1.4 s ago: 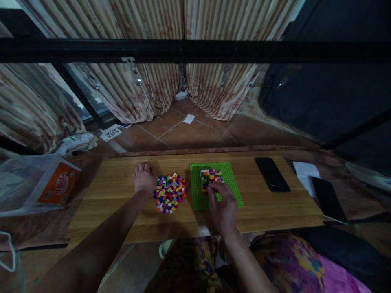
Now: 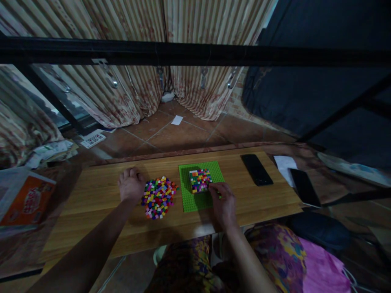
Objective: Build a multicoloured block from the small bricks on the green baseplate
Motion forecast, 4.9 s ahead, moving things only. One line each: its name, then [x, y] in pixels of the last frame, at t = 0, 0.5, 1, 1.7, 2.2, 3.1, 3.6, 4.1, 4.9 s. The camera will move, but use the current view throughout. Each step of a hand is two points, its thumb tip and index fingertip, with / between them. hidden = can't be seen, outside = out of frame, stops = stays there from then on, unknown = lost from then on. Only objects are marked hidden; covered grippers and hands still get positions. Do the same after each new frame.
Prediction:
left hand: [140, 175]/[138, 170] [140, 175]/[138, 170] [140, 176]/[138, 170] [139, 175]/[138, 171] [139, 175]/[139, 171] [138, 175]/[143, 174] [163, 175]/[168, 172] [163, 186]/[171, 183] [180, 179]/[181, 175]
right hand: [212, 188]/[208, 186] [209, 187]/[208, 184] [208, 186]/[210, 184] [218, 189]/[218, 185] [221, 189]/[219, 186] [174, 186]/[167, 183] [171, 183]/[167, 184] [172, 186]/[167, 186] unknown

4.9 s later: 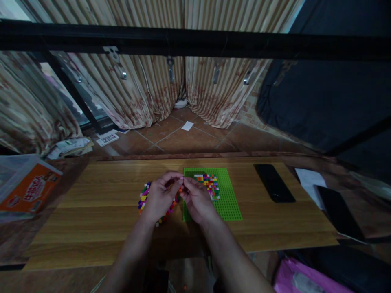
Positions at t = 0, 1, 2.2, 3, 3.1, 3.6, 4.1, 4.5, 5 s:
small orange brick: hidden [220, 178] [221, 178] [220, 177] [221, 179] [221, 181] [221, 185] [216, 187] [216, 187]
left hand: [182, 182]/[184, 178] [196, 195]/[198, 197] [201, 192]/[196, 192] [198, 196]/[198, 192] [198, 195]/[198, 192] [197, 195]/[198, 194] [201, 195]/[198, 189] stops

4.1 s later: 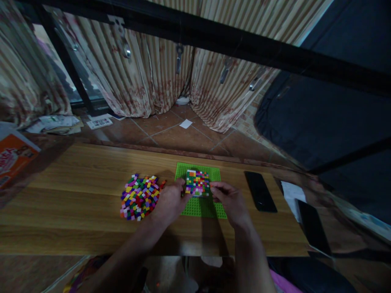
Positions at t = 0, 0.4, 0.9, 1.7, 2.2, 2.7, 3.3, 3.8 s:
left hand: [189, 194]/[187, 188] [190, 193]/[187, 185] [190, 193]/[187, 187] [182, 194]/[185, 188] [161, 182]/[164, 183] [171, 175]/[176, 177] [192, 177]/[190, 187] [183, 180]/[182, 179]
right hand: [210, 188]/[210, 185] [206, 190]/[206, 187] [205, 190]/[206, 189] [205, 189]/[210, 192] [213, 180]/[216, 183] [203, 178]/[203, 181] [189, 185]/[184, 183] [218, 187]/[216, 187]

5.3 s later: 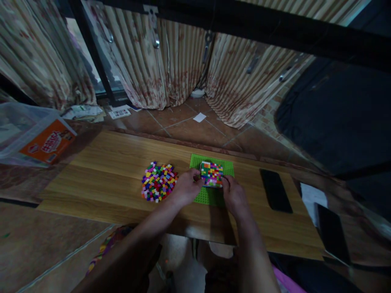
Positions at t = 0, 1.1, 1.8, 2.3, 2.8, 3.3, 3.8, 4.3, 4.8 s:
left hand: [202, 179]/[203, 176] [176, 157]/[177, 155] [193, 179]/[198, 180] [195, 183]/[201, 187] [196, 185]/[199, 188] [196, 185]/[198, 187] [194, 189]/[198, 189] [195, 180]/[197, 185] [198, 183]/[198, 183]
right hand: [223, 178]/[220, 177] [183, 184]/[179, 184] [205, 185]/[200, 182] [204, 182]/[200, 181] [204, 182]/[199, 182] [204, 182]/[200, 184] [205, 182]/[198, 185] [216, 176]/[215, 175] [214, 175]/[216, 172]

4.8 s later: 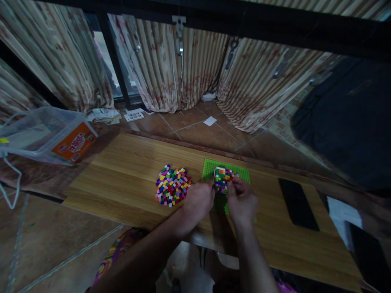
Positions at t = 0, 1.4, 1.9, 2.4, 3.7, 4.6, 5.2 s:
small purple brick: hidden hidden [200, 180] [210, 179] hidden [213, 186] [215, 185]
left hand: [213, 189]/[212, 189] [174, 176]/[178, 179] [204, 176]/[203, 177] [212, 182]/[210, 179] [209, 178]/[208, 183] [214, 185]/[214, 190] [215, 185]/[216, 189]
right hand: [230, 182]/[231, 179] [223, 179]/[220, 178] [198, 189]/[201, 176] [216, 183]/[211, 179] [228, 182]/[225, 181] [221, 187]/[219, 191] [222, 188]/[217, 192]

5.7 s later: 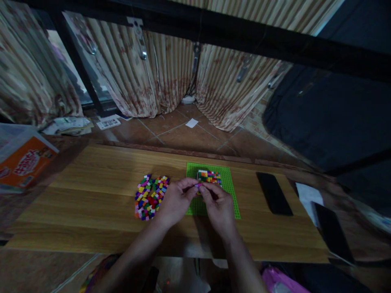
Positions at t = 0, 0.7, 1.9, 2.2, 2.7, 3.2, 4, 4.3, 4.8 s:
small purple brick: [197, 186] [192, 184] [197, 188] [201, 186] [214, 188] [208, 193] [207, 193] hidden hidden
left hand: [201, 189]/[203, 187] [196, 185]/[196, 187] [197, 188]/[201, 187] [198, 187]/[200, 185] [198, 187]/[199, 184] [198, 191]/[200, 190] [193, 189]/[198, 189] [157, 171]/[160, 170] [138, 183]/[144, 183]
right hand: [202, 188]/[197, 187] [212, 192]/[209, 193] [205, 192]/[203, 196] [206, 190]/[203, 193] [214, 190]/[212, 190] [209, 192]/[210, 191] [208, 192]/[212, 191] [229, 181]/[232, 185] [175, 206]/[169, 208]

